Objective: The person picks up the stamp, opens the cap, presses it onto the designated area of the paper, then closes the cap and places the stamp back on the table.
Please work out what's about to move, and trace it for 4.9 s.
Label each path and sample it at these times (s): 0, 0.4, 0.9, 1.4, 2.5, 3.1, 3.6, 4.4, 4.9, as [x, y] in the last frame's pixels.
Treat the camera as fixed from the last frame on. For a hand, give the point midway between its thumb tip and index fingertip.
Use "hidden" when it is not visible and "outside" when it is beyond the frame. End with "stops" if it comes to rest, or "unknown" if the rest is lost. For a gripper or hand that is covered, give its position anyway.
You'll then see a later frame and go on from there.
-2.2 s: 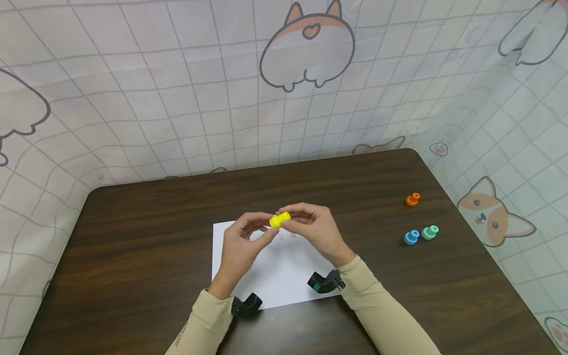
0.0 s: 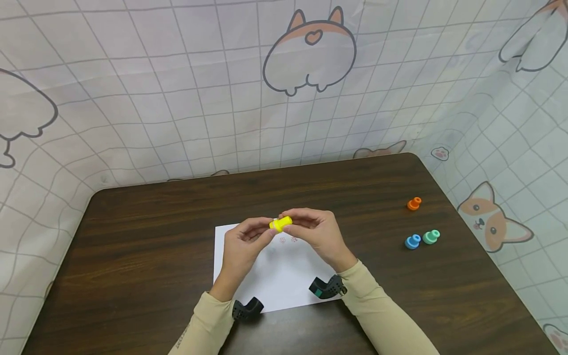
yellow stamp: [283, 223] [286, 224] [290, 222] [298, 222] [288, 232] [283, 238] [285, 243] [286, 247] [285, 248]
yellow stamp cap: [272, 225] [271, 226] [270, 225] [264, 222] [255, 217] [254, 220] [256, 224] stops
left hand: [274, 226] [273, 226] [270, 225] [263, 221] [255, 215] [253, 217] [255, 221] stops
right hand: [283, 221] [286, 221] [290, 222] [296, 221] [287, 230] [281, 235] [282, 239] [284, 245] [283, 245]

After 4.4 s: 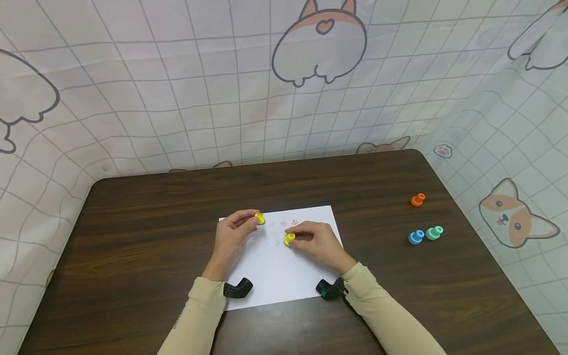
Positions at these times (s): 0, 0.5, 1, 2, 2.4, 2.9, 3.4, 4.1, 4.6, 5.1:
yellow stamp: [289, 239] [288, 240] [287, 240] [287, 240] [287, 241] [284, 241] [287, 237] [296, 225] stops
yellow stamp cap: [260, 218] [260, 218] [259, 217] [260, 218] [261, 218] [261, 218] [263, 218] [267, 219] [273, 221] [282, 226]
left hand: [259, 214] [259, 214] [258, 214] [259, 215] [260, 215] [261, 215] [263, 215] [267, 216] [273, 218] [281, 223]
right hand: [287, 236] [286, 237] [285, 236] [285, 237] [285, 238] [282, 239] [284, 234] [294, 223] stops

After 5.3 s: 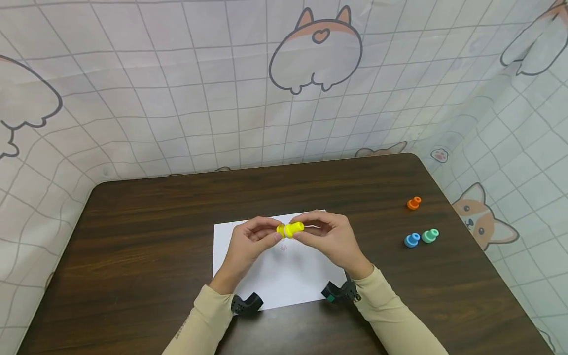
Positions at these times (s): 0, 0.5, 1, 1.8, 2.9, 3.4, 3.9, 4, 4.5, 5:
yellow stamp: [294, 229] [294, 230] [294, 230] [293, 232] [295, 230] [301, 231] [339, 233] [346, 234] [367, 239] [375, 243]
yellow stamp cap: [280, 231] [282, 232] [284, 233] [284, 235] [286, 234] [293, 235] [332, 236] [338, 237] [361, 243] [371, 247]
left hand: [281, 228] [284, 230] [286, 233] [286, 233] [287, 233] [287, 229] [269, 226] [265, 226] [255, 237] [249, 246]
right hand: [293, 227] [294, 229] [294, 229] [293, 230] [293, 230] [300, 230] [336, 231] [343, 231] [362, 236] [371, 241]

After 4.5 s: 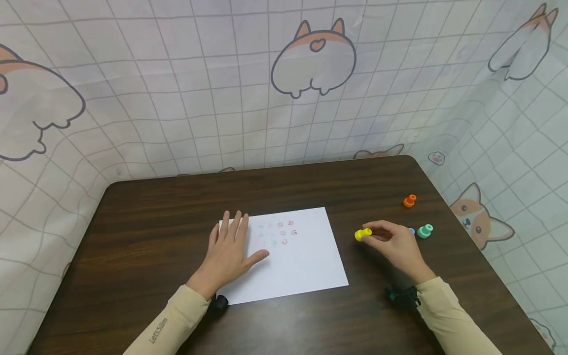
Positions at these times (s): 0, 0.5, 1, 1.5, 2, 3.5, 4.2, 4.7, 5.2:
yellow stamp: [364, 234] [372, 238] [377, 237] [379, 237] [383, 236] [388, 239] stops
yellow stamp cap: [358, 237] [368, 242] [373, 241] [375, 241] [380, 240] [386, 243] stops
left hand: [257, 231] [252, 240] [249, 244] stops
right hand: [359, 231] [368, 236] [371, 235] [374, 234] [378, 234] [397, 214] [410, 193] [407, 196] [405, 201]

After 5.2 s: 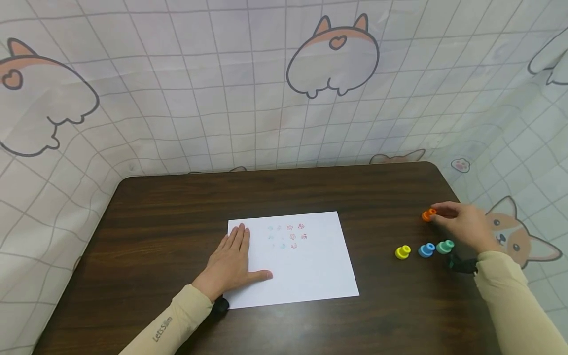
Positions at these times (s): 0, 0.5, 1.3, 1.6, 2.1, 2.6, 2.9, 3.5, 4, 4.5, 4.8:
orange stamp: [430, 214] [429, 217] [430, 219] [431, 215] [421, 209] [406, 206] [396, 205] [378, 210] [367, 217] [362, 220] [360, 222]
orange stamp cap: [426, 218] [425, 221] [426, 223] [426, 218] [416, 212] [401, 211] [390, 209] [371, 214] [361, 220] [356, 225] [354, 227]
right hand: [424, 211] [423, 215] [424, 217] [423, 214] [415, 209] [399, 204] [389, 203] [372, 207] [362, 214] [357, 217] [354, 218]

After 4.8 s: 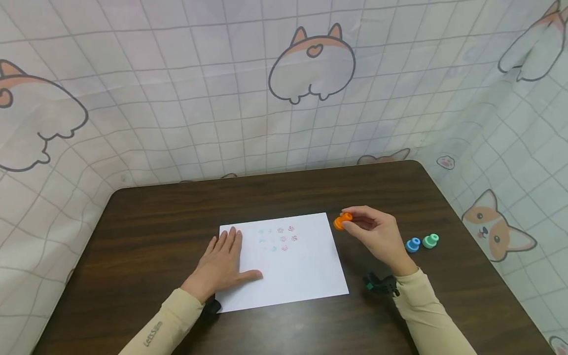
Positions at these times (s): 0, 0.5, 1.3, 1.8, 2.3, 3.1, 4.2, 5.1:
orange stamp: [343, 220] [334, 225] [316, 236] [305, 245] [299, 251] stops
orange stamp cap: [338, 225] [329, 229] [310, 239] [300, 249] [293, 254] [290, 254] stops
left hand: [251, 248] [260, 232] [286, 237] [288, 244] [291, 251] stops
right hand: [340, 217] [332, 222] [314, 232] [304, 241] [299, 247] stops

